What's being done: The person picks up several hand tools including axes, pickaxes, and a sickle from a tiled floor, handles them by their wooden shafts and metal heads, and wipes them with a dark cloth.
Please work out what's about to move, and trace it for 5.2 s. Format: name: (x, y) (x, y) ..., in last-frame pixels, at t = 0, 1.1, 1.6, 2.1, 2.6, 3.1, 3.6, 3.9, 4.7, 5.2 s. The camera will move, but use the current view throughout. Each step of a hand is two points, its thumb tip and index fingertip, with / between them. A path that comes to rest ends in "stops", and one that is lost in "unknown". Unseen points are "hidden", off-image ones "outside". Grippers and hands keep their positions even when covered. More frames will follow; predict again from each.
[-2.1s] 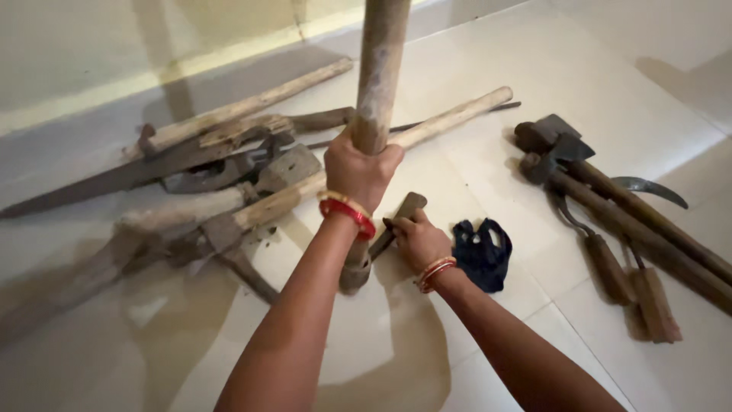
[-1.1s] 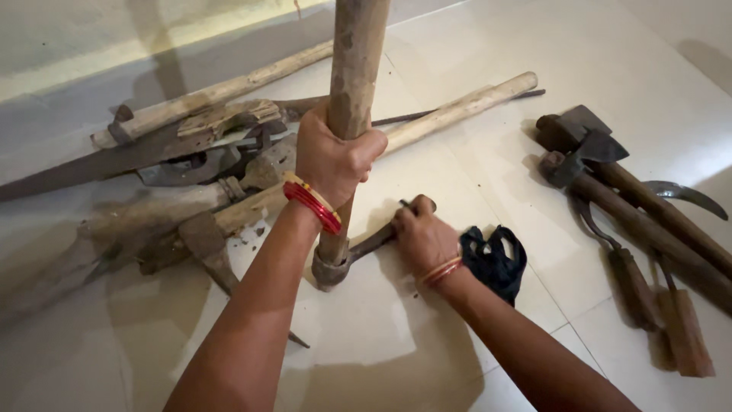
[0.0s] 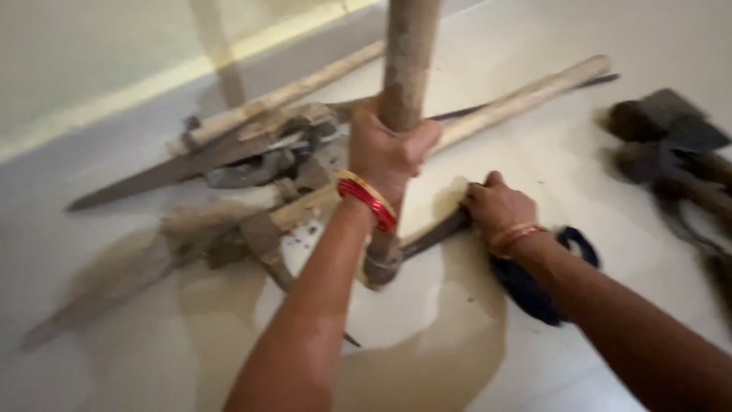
long-handled pickaxe with single curved blade: (400, 114) (409, 113) (409, 113) (402, 117) (399, 115) (405, 115) (409, 114) (421, 119) (316, 132) (321, 149)
dark cloth: (532, 286) (517, 289) (517, 281) (533, 277) (534, 274) (539, 276) (517, 278) (502, 282) (476, 306) (506, 286)
left hand: (432, 125)/(424, 136) (437, 130)/(424, 139) (434, 131)/(420, 136) (430, 130)/(418, 139) (428, 132)/(416, 143) (432, 129)/(418, 135) (437, 131)/(421, 141) (453, 133)/(436, 141) (349, 129)/(349, 141) (354, 147)/(346, 151)
right hand: (470, 206)/(470, 200) (399, 251)/(405, 243) (400, 224)/(394, 230) (428, 231)/(429, 226) (435, 226)/(436, 223) (440, 235)/(441, 232) (414, 264)/(417, 255) (402, 301)/(399, 292) (477, 270)/(469, 268) (418, 294)/(427, 282)

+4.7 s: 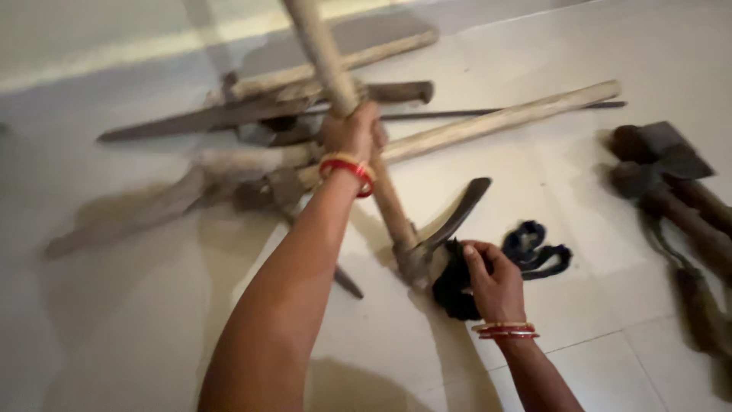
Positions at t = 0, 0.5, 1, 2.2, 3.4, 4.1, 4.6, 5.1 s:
long-handled pickaxe with single curved blade: (345, 103) (347, 120) (256, 144) (251, 188) (249, 192) (257, 220) (231, 274) (223, 269)
dark cloth: (463, 280) (493, 262) (495, 252) (486, 254) (503, 251) (501, 259) (568, 283) (480, 282)
left hand: (375, 106)/(373, 116) (377, 122)/(368, 126) (315, 158)/(310, 163) (352, 258)/(351, 251) (355, 254)/(358, 247) (390, 238)/(392, 232) (431, 251)/(417, 238) (419, 230)/(408, 224)
right hand: (469, 248)/(461, 247) (415, 261)/(423, 252) (430, 235)/(434, 239) (399, 271)/(402, 261) (436, 197)/(437, 197) (525, 212)/(516, 204) (449, 171)/(454, 168) (420, 163)/(428, 144)

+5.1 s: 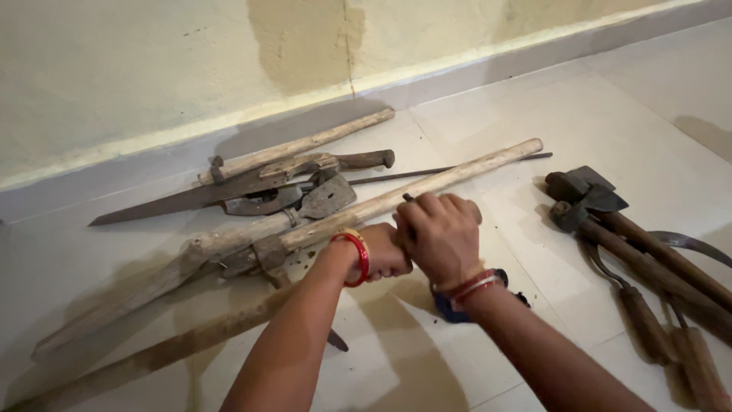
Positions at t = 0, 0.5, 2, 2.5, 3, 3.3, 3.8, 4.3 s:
long-handled pickaxe with single curved blade: (240, 322) (238, 311) (261, 297) (271, 292) (285, 289) (283, 286) (278, 286) (275, 285)
dark cloth: (455, 307) (449, 295) (403, 207) (469, 254) (430, 180) (446, 215) (554, 174) (429, 183)
left hand: (402, 272)/(393, 268) (396, 250)/(384, 248) (392, 249)/(387, 236) (394, 246)/(388, 225) (389, 254)/(387, 237) (395, 250)/(388, 228) (392, 244)/(387, 223) (392, 242)/(381, 228)
right hand: (397, 217)/(401, 203) (470, 265)/(468, 254) (408, 223)/(411, 199) (467, 252)/(479, 238) (419, 179)/(431, 176) (428, 167)/(437, 189) (593, 165)/(564, 160) (424, 177)/(434, 167)

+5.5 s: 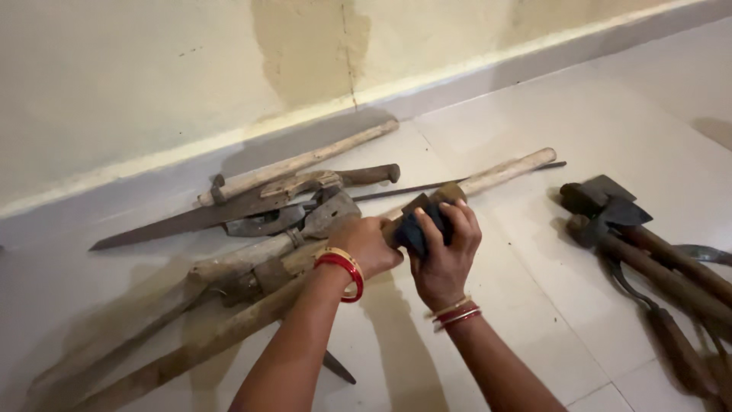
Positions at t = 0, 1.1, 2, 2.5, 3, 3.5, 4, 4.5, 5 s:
long-handled pickaxe with single curved blade: (257, 315) (281, 295) (247, 315) (236, 312) (247, 313) (351, 248) (336, 245) (348, 253) (262, 308)
dark cloth: (419, 229) (452, 240) (433, 265) (421, 244) (429, 263) (427, 288) (463, 248) (427, 254) (427, 254)
left hand: (394, 256)/(393, 236) (386, 273)/(379, 234) (383, 261)/(374, 235) (378, 258)/(365, 235) (377, 249)/(353, 230) (372, 261)/(354, 235) (353, 258)/(332, 243) (366, 268)/(354, 241) (383, 261)/(365, 233)
right hand: (409, 233)/(417, 206) (449, 247)/(453, 225) (427, 269)/(440, 254) (419, 250)/(429, 225) (424, 268)/(431, 248) (427, 289)/(434, 272) (465, 250)/(460, 236) (434, 243)/(419, 252) (441, 243)/(428, 240)

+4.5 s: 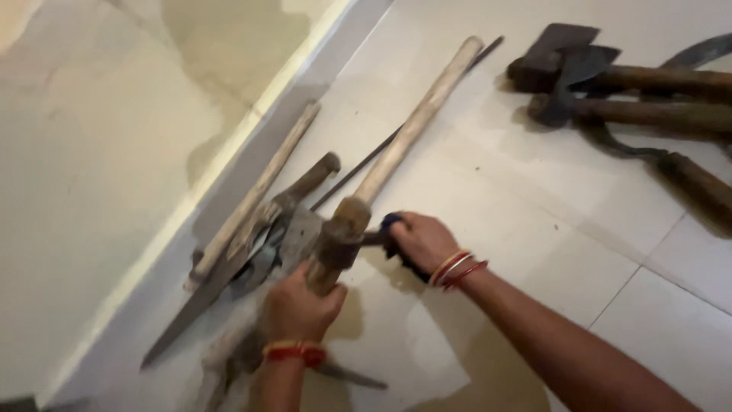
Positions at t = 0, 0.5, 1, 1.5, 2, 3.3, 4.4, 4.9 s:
long-handled pickaxe with single curved blade: (318, 280) (257, 385) (267, 376) (320, 274) (315, 275) (297, 311) outside outside
dark cloth: (395, 238) (395, 237) (460, 264) (469, 269) (514, 232) (453, 263) outside outside
left hand: (342, 286)/(320, 264) (348, 277)/(322, 254) (348, 284)/(329, 265) (342, 290)/(331, 274) (337, 280)/(320, 259) (321, 314)/(297, 272) unknown
right hand: (394, 225)/(388, 239) (401, 221)/(392, 221) (473, 229)/(467, 225) (492, 236)/(478, 218) (539, 189)/(548, 181) (461, 228)/(459, 225) outside outside

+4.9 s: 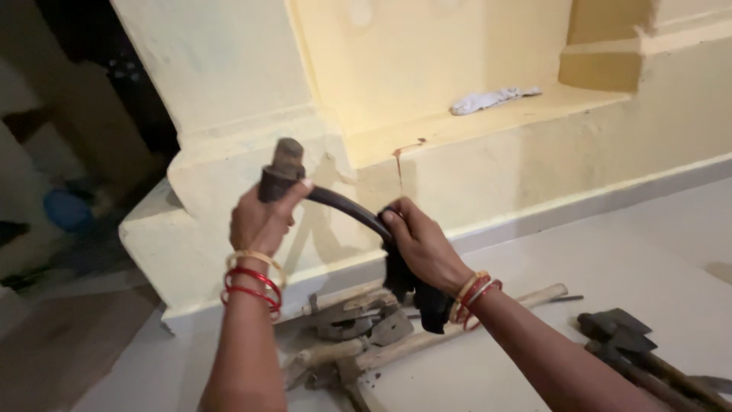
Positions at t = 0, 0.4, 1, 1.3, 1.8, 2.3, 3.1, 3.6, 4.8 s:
long-handled pickaxe with single curved blade: (274, 200) (292, 200) (239, 339) (282, 212) (281, 210) (307, 216) (343, 376) (343, 390) (338, 392)
dark cloth: (412, 284) (440, 318) (413, 314) (444, 336) (409, 310) (440, 344) (542, 369) (539, 399) outside
left hand: (310, 183)/(294, 198) (326, 191)/(311, 190) (341, 213)/(329, 207) (315, 207)/(303, 202) (314, 204)/(301, 203) (337, 213)/(324, 209) (481, 339)/(454, 323) (489, 376)/(463, 350) (452, 385)/(433, 348)
right hand: (388, 214)/(386, 226) (408, 227)/(405, 250) (385, 230)/(386, 244) (419, 255)/(422, 274) (404, 243)/(400, 260) (407, 253)/(413, 286) (520, 302)/(514, 316) (514, 344)/(511, 351) (545, 398)/(527, 399)

